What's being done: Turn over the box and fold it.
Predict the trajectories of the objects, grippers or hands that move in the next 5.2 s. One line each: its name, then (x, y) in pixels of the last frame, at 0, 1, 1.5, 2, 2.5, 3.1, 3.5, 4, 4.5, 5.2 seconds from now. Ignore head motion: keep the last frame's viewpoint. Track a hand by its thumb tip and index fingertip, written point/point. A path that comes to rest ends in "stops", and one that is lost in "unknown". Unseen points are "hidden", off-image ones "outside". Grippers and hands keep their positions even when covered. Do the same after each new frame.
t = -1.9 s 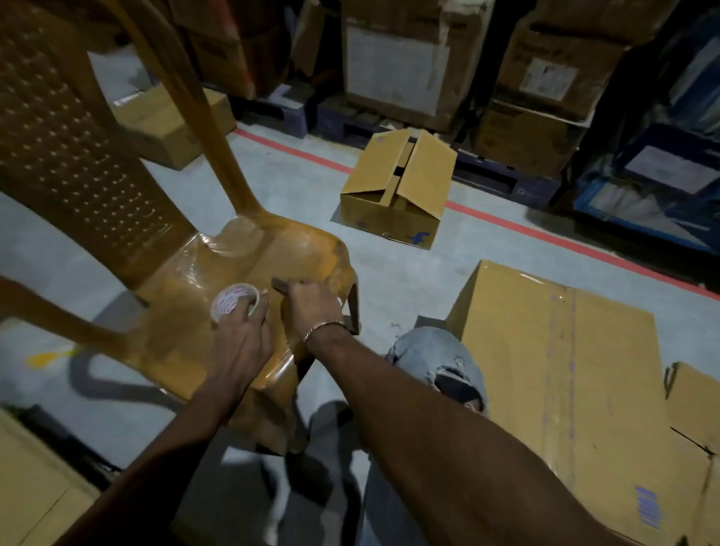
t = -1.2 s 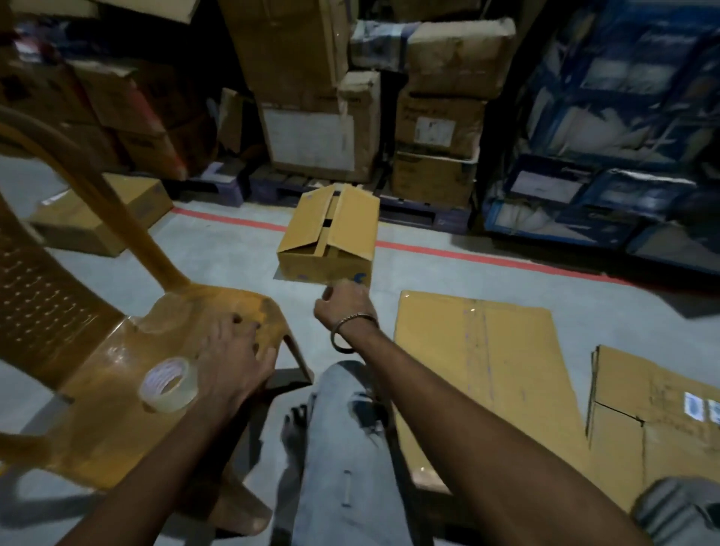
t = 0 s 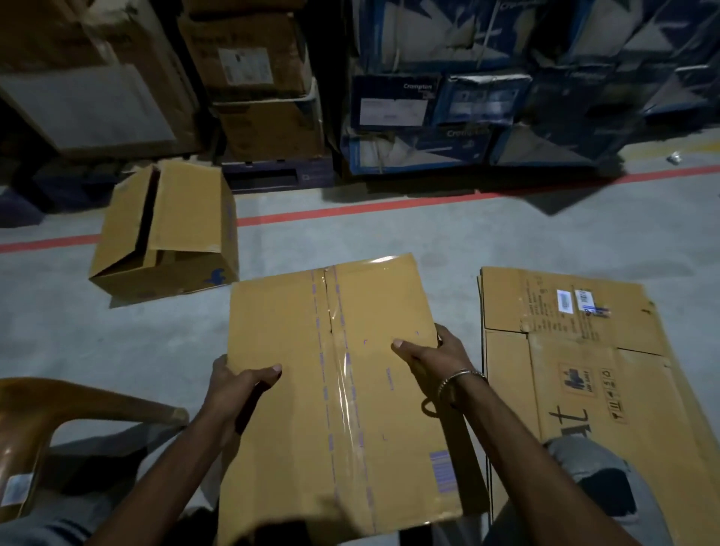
brown cardboard box with blue logo and R13 print: (341, 394) (324, 333) (324, 330) (327, 330) (330, 323) (323, 292) (331, 350) (323, 352) (322, 332) (319, 344)
left hand: (281, 369)/(256, 355) (228, 357)/(220, 373) (240, 365)/(222, 374) (245, 366)/(229, 358) (266, 336)/(248, 335) (278, 362)/(249, 354) (268, 406)/(210, 421) (330, 418)/(320, 403) (322, 390)/(312, 369) (322, 386)/(306, 368)
right hand: (396, 344)/(416, 331) (415, 334)/(426, 338) (336, 360)/(428, 309) (357, 325)/(436, 298) (402, 308)/(415, 309) (413, 353)/(423, 335) (423, 396)/(426, 396) (404, 371)/(423, 340) (354, 322)/(358, 289) (320, 330)/(350, 288)

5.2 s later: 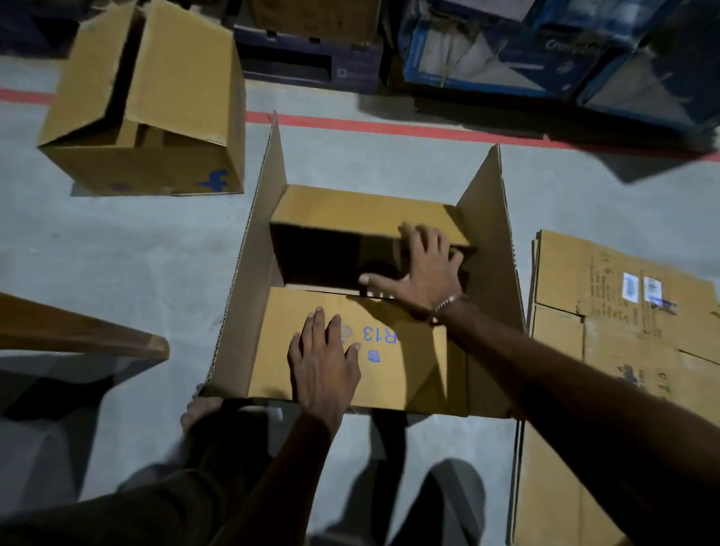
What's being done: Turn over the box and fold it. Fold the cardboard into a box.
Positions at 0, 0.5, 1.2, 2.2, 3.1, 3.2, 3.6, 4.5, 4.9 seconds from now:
brown cardboard box with blue logo and R13 print: (366, 295) (377, 298) (394, 331) (350, 254) (74, 58) (68, 54) (70, 14) stops
long brown boAt cardboard carton: (624, 371) (624, 371) (624, 371) (624, 371) (624, 371) (624, 371) (624, 371) (624, 371) (622, 406)
left hand: (353, 346)/(333, 320) (310, 313)/(277, 266) (355, 399)/(340, 360) (288, 341)/(233, 314) (43, 79)/(28, 68) (34, 75)/(8, 61) (167, 157)/(154, 121) (494, 409)/(477, 380) (495, 434)/(475, 406)
right hand: (366, 275)/(408, 225) (364, 329)/(395, 272) (476, 312)/(496, 303) (395, 347)/(426, 331) (168, 106)/(166, 68) (166, 100)/(156, 60) (160, 118)/(148, 50) (515, 397)/(544, 386) (521, 437)/(566, 396)

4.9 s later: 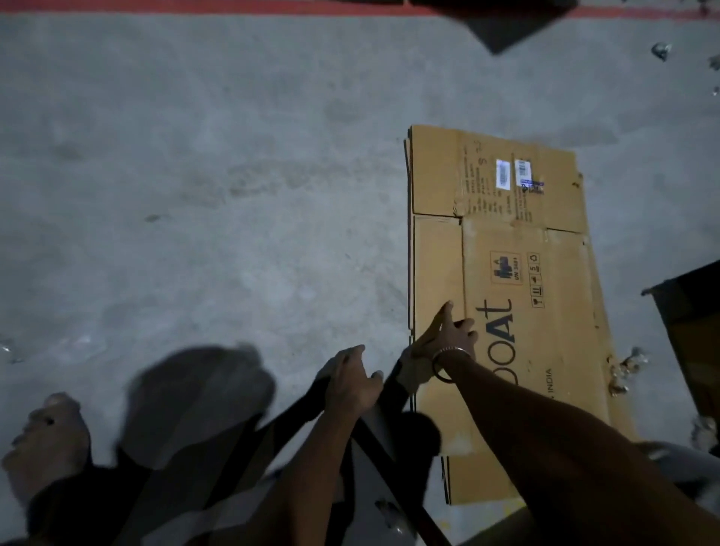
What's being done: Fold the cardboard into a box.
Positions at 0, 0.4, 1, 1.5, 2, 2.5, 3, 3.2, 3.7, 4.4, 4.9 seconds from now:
long brown boAt cardboard carton: (504, 293) (514, 310) (391, 322) (248, 418) hidden outside outside outside (24, 413) (56, 326) (60, 234)
left hand: (380, 370)/(361, 344) (390, 365)/(369, 343) (266, 363)/(258, 384) (60, 347)/(51, 385) outside outside outside outside outside outside (4, 390)/outside
right hand: (412, 358)/(450, 305) (422, 325)/(439, 313) (355, 268)/(348, 250) (303, 219)/(288, 145) (368, 199)/(358, 94) (307, 278)/(335, 186) (376, 167)/(408, 113) (408, 159)/(424, 124) (429, 303)/(442, 213) (366, 292)/(362, 262) outside

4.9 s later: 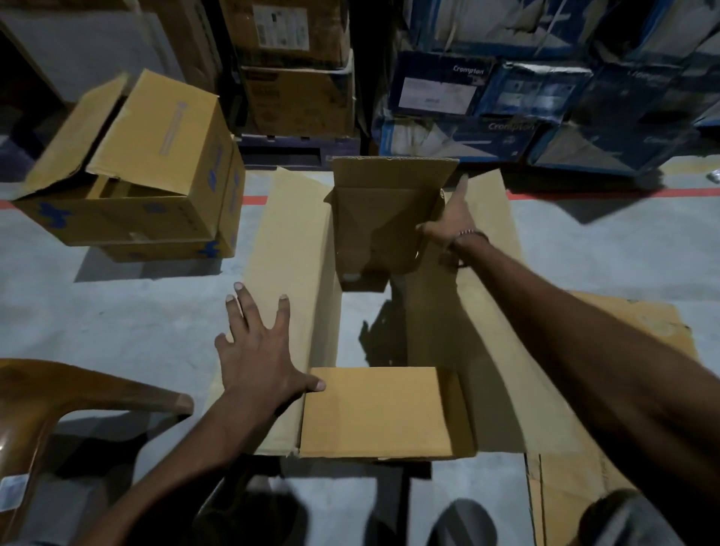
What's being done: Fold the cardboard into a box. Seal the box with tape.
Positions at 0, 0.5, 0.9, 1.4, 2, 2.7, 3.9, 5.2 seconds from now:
long brown boAt cardboard carton: (377, 321) (388, 321) (397, 330) (392, 339) (390, 350) (390, 402) stops
roll of clear tape: hidden hidden hidden hidden hidden hidden outside (25, 389)
metal utility knife: hidden hidden hidden hidden hidden outside outside (92, 362)
left hand: (327, 380)/(278, 290) (342, 352)/(323, 278) (389, 359)/(380, 320) (384, 379)/(358, 336) (383, 391)/(305, 362) (391, 474)/(292, 407) outside (50, 383)/(61, 369)
right hand: (419, 229)/(466, 176) (428, 267)/(428, 224) (457, 301)/(476, 256) (432, 369)/(427, 361) (419, 405)/(455, 381) (420, 476)/(481, 426) outside (125, 383)/(110, 371)

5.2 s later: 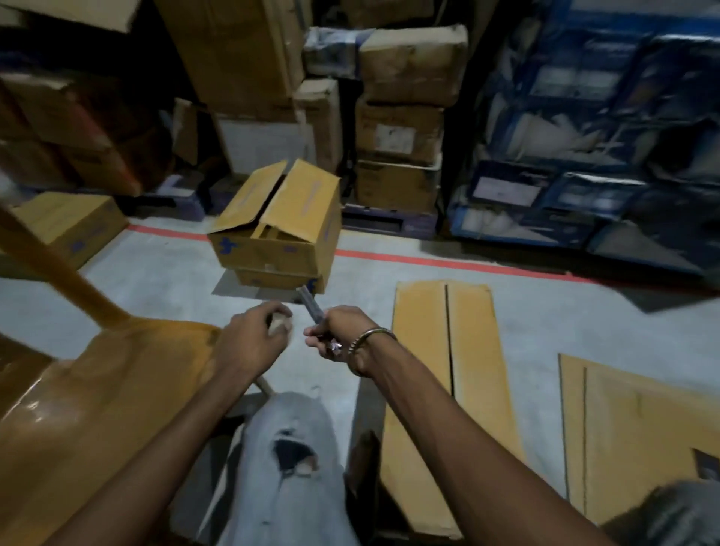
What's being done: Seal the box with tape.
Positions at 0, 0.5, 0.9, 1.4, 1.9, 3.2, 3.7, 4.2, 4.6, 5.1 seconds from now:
roll of clear tape: (278, 325) (451, 357) (460, 362) (459, 364) (460, 364) (461, 365) (458, 359) (458, 329) (456, 329) (458, 338)
metal utility knife: (317, 315) (481, 335) (481, 342) (485, 351) hidden (484, 371) stops
left hand: (288, 325)/(292, 320) (450, 355)/(456, 337) (460, 353)/(459, 339) (461, 352)/(458, 340) (463, 352)/(458, 339) (461, 359)/(438, 334) (462, 339)/(441, 331) (469, 335)/(461, 329) (470, 331)/(459, 327) (465, 338)/(460, 335)
right hand: (320, 333)/(313, 326) (480, 349)/(479, 355) (488, 349)/(489, 358) (488, 355)/(496, 359) (462, 337)/(463, 332) (460, 339)/(463, 324) (460, 330)/(468, 307) (451, 307)/(461, 284) (453, 285)/(461, 269) (449, 274)/(460, 256)

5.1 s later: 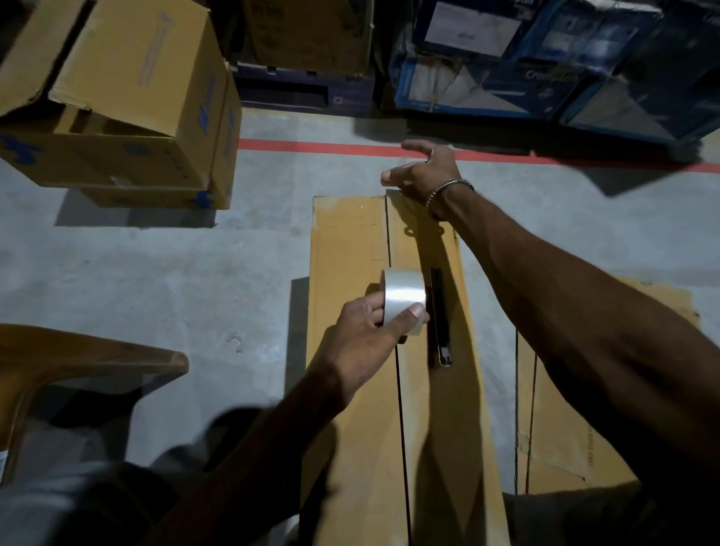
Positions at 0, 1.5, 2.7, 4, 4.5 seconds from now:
roll of clear tape: (403, 299) (405, 309) (403, 309) (412, 435) (416, 437)
left hand: (414, 303)/(405, 290) (419, 320)/(410, 308) (420, 323)/(410, 316) (446, 450)/(426, 444) (447, 463)/(423, 445)
right hand: (388, 181)/(404, 148) (388, 181)/(394, 179) (383, 263)/(405, 202) (388, 327)/(405, 260) (390, 349)/(397, 301)

